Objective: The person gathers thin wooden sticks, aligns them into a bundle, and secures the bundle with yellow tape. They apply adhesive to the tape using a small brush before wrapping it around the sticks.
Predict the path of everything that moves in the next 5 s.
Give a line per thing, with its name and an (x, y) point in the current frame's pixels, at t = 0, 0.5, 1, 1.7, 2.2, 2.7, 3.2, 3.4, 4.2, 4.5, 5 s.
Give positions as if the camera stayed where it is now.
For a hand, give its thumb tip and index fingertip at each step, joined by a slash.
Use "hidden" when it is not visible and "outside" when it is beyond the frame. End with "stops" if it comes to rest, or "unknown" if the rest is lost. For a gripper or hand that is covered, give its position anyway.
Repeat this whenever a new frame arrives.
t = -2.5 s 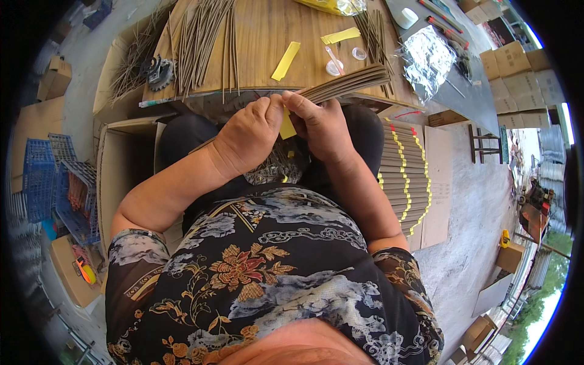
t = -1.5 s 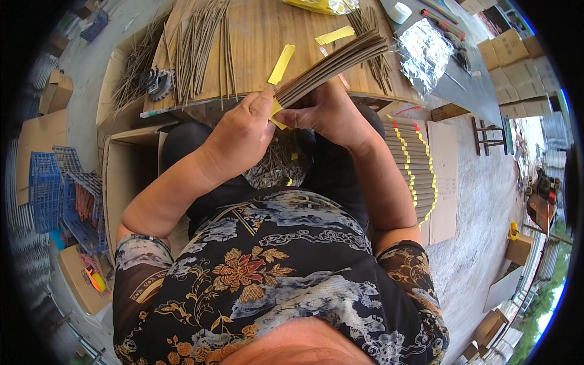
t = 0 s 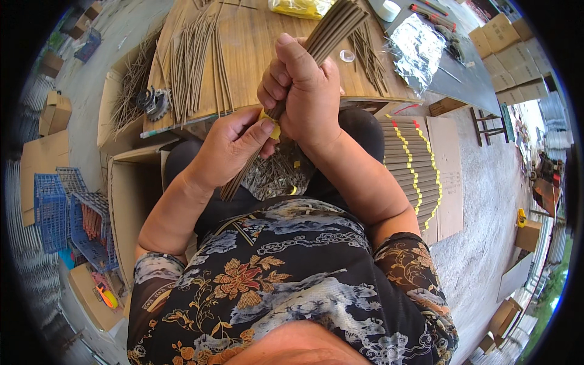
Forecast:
bundle of thin brown sticks: (276, 111) (248, 60) (255, 56) (249, 62) (246, 62) (243, 61) (238, 64) (238, 63) (233, 69) stops
yellow paper strip: (270, 126) (253, 71) (260, 59) (253, 63) (251, 64) (248, 63) (240, 62) (239, 61) (231, 62) (233, 60) (228, 61)
pink glue applicator stick: hidden (325, 71) (340, 72) (337, 73) (337, 78) (341, 78) (351, 69) (306, 64) (255, 68) (255, 71) (259, 69)
left hand: (271, 122)/(277, 131) (241, 67)/(256, 73) (248, 56)/(263, 58) (241, 60)/(260, 62) (240, 61)/(257, 60) (236, 60)/(255, 60) (229, 59)/(248, 56) (225, 59)/(250, 57) (221, 62)/(245, 59) (219, 60)/(247, 58) (216, 60)/(241, 57)
right hand: (285, 38)/(294, 65) (333, 83)/(348, 91) (358, 81)/(355, 76) (352, 77)/(351, 77) (349, 80)/(353, 82) (356, 79)/(357, 80) (374, 78)/(369, 77) (333, 69)/(327, 68) (280, 64)/(275, 68) stops

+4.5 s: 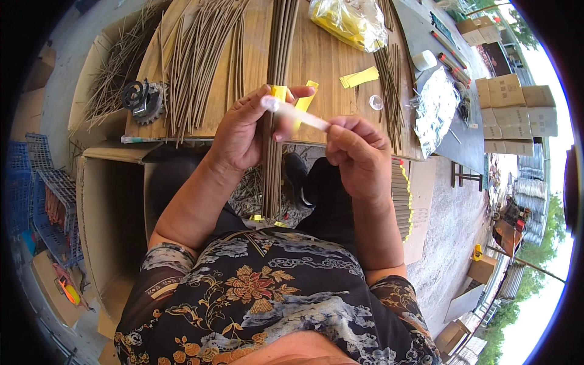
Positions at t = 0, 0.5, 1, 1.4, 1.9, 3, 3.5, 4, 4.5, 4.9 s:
bundle of thin brown sticks: (275, 108) (271, 104) (272, 101) (272, 101) (294, 105) (292, 120) (272, 120) (272, 121) (265, 110) (276, 107)
yellow paper strip: (278, 93) (272, 92) (271, 93) (276, 94) (298, 116) (291, 122) (272, 120) (269, 114) (265, 108) (275, 105)
pink glue applicator stick: (299, 115) (302, 111) (293, 118) (372, 111) (356, 125) stops
left hand: (261, 88)/(293, 94) (255, 84)/(290, 92) (258, 88)/(287, 96) (263, 83)/(288, 96) (288, 105)/(304, 113) (281, 106)/(314, 123) (256, 104)/(282, 118) (256, 101)/(275, 108) (255, 94)/(286, 97) (264, 103)/(271, 78)
right hand: (339, 128)/(329, 126) (337, 128)/(330, 121) (329, 132)/(321, 127) (380, 139)/(382, 130) (355, 139)/(366, 127) (298, 132)/(299, 120) (287, 124)/(285, 123) (283, 135)/(296, 138) (301, 123)/(292, 84) (270, 138)/(273, 112)

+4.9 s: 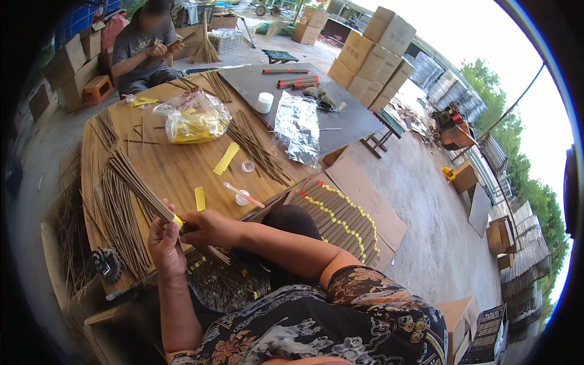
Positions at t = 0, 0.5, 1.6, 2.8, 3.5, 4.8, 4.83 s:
bundle of thin brown sticks: (178, 223) (180, 247) (185, 257) (185, 256) (188, 243) (178, 237) (179, 237)
yellow paper strip: (177, 222) hidden hidden hidden hidden (174, 234) (174, 234)
left hand: (169, 225)/(165, 207) (150, 222)/(151, 212) (125, 216)/(133, 217) (142, 215)/(149, 213) (158, 196)/(153, 185) (99, 144)/(100, 154) (98, 142)/(100, 153)
right hand: (187, 243)/(179, 227) (184, 267)/(188, 263) (192, 272)/(194, 265) (181, 268)/(189, 267) (174, 254)/(181, 252) (209, 278)/(204, 271) (210, 277)/(209, 271)

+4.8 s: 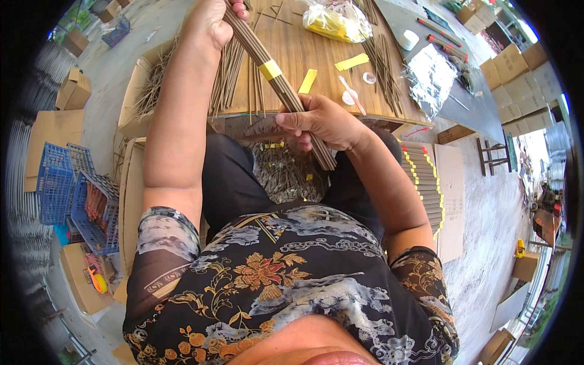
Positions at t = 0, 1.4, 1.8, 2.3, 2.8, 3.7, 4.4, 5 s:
bundle of thin brown sticks: (273, 75) (245, 82) (248, 83) (247, 82) (246, 68) (188, 84) (190, 66) (183, 71)
yellow paper strip: (270, 70) (242, 76) (246, 78) (244, 76) (243, 61) (187, 82) (186, 62) (180, 67)
left hand: outside (225, 60)/(245, 66) (228, 63)/(247, 69) (226, 63)/(246, 66) (234, 59)/(253, 61) (178, 74)/(199, 77) (174, 64)/(190, 57) (168, 70)/(183, 62)
right hand: (278, 120)/(281, 119) (255, 90)/(265, 87) (253, 87)/(258, 83) (254, 87)/(262, 87) (252, 99)/(259, 105) (362, 75)/(360, 77) (263, 74)/(274, 73) (244, 72)/(258, 72)

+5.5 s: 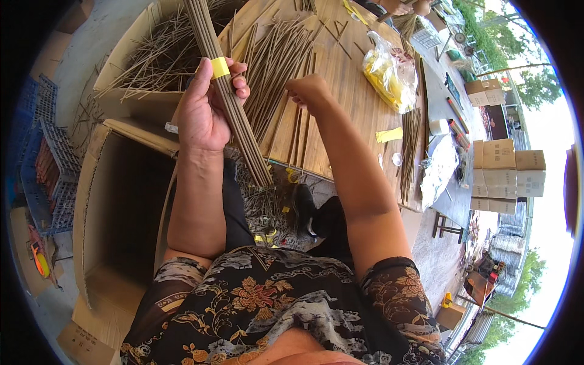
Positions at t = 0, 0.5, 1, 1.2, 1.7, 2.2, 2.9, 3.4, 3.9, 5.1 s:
bundle of thin brown sticks: (221, 75) (233, 75) (237, 76) (236, 76) (238, 78) (241, 80) (251, 85) (241, 83) (209, 76) (219, 77)
yellow paper strip: (219, 68) (231, 67) (235, 67) (235, 67) (236, 70) (240, 73) (251, 77) (240, 74) (204, 67) (214, 68)
single thin brown stick: (290, 91) (316, 77) (289, 160) (289, 161) (286, 168) (283, 168) (285, 169) (279, 165) (274, 176) (283, 182)
single thin brown stick: hidden (302, 111) (302, 111) (302, 111) (302, 111) (302, 111) (302, 111) (302, 111) (302, 106) (284, 138)
left hand: (201, 60)/(228, 62) (214, 60)/(240, 62) (219, 61)/(245, 62) (219, 61)/(244, 62) (221, 63)/(245, 65) (226, 66)/(248, 69) (237, 69)/(257, 74) (224, 68)/(245, 71) (189, 63)/(211, 64) (200, 65)/(222, 64)
right hand: (288, 87)/(292, 93) (322, 120)/(314, 118) (313, 196)/(305, 188) (309, 196)/(302, 187) (299, 193)/(295, 189) (290, 184)/(290, 181) (287, 176)/(288, 175) (280, 166)/(288, 166) (289, 116)/(299, 120) (328, 203)/(325, 187)

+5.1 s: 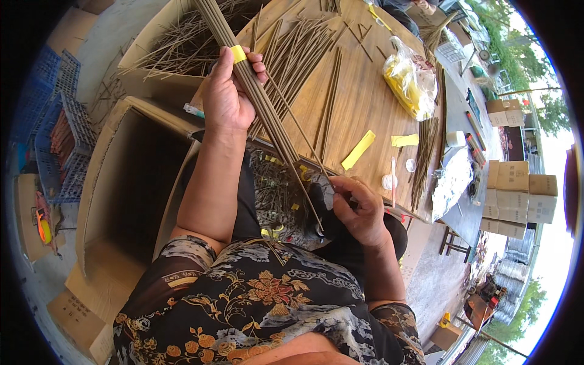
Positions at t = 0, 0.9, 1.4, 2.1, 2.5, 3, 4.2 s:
bundle of thin brown sticks: (241, 62) (242, 62) (247, 64) (260, 69) (262, 70) (262, 71) (280, 81)
yellow paper strip: (237, 54) (239, 54) (244, 56) (259, 61) (261, 63) (261, 63) (282, 75)
single thin brown stick: (298, 126) (293, 144) (294, 148) (295, 138) (295, 135) (292, 131) (298, 104)
left hand: (223, 50)/(245, 51) (225, 49)/(247, 52) (230, 50)/(253, 53) (245, 55)/(267, 60) (249, 56)/(271, 60) (249, 57)/(270, 60) (270, 66)/(291, 71)
right hand: (337, 197)/(335, 180) (325, 196)/(323, 180) (312, 186)/(314, 178) (305, 160)/(307, 158) (303, 156)/(306, 154) (302, 152)/(304, 150) (305, 125)/(307, 120)

